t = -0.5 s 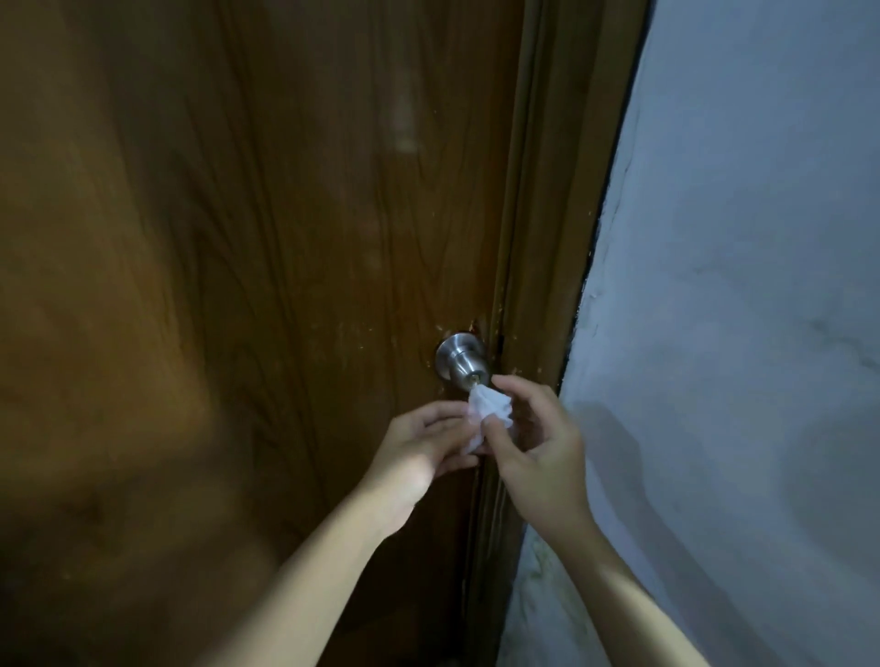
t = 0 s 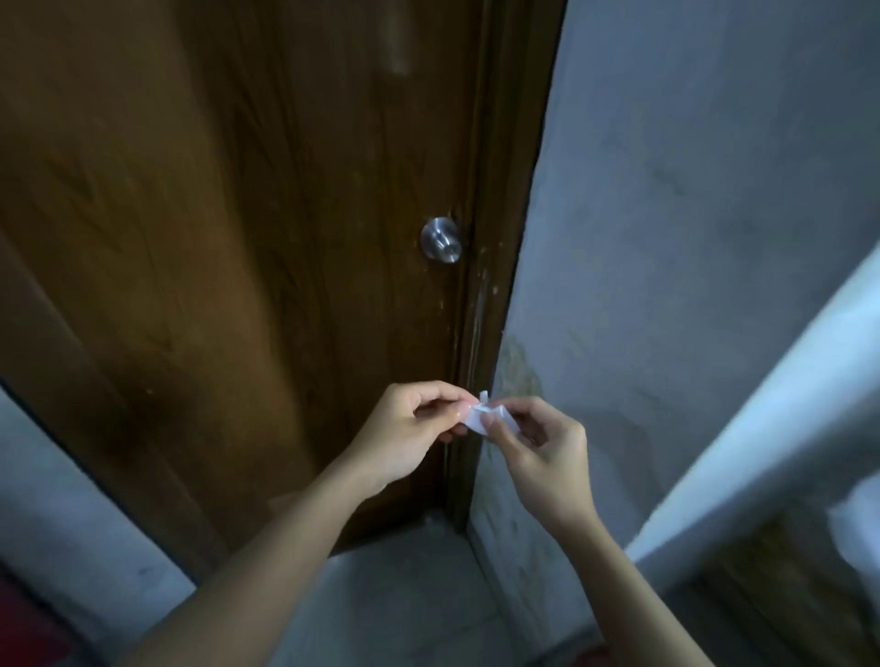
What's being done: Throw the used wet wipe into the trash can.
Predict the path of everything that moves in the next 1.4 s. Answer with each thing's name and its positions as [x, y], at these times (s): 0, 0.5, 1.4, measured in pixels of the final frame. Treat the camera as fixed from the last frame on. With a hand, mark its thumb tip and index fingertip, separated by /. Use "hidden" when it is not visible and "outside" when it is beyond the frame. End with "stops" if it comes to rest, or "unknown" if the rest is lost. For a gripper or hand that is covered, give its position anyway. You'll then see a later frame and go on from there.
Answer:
white wet wipe: [485, 417] [677, 579] outside
left hand: [466, 409]/[485, 405] [647, 554]/[667, 561] outside
right hand: [485, 416]/[484, 410] [678, 575]/[693, 575] outside

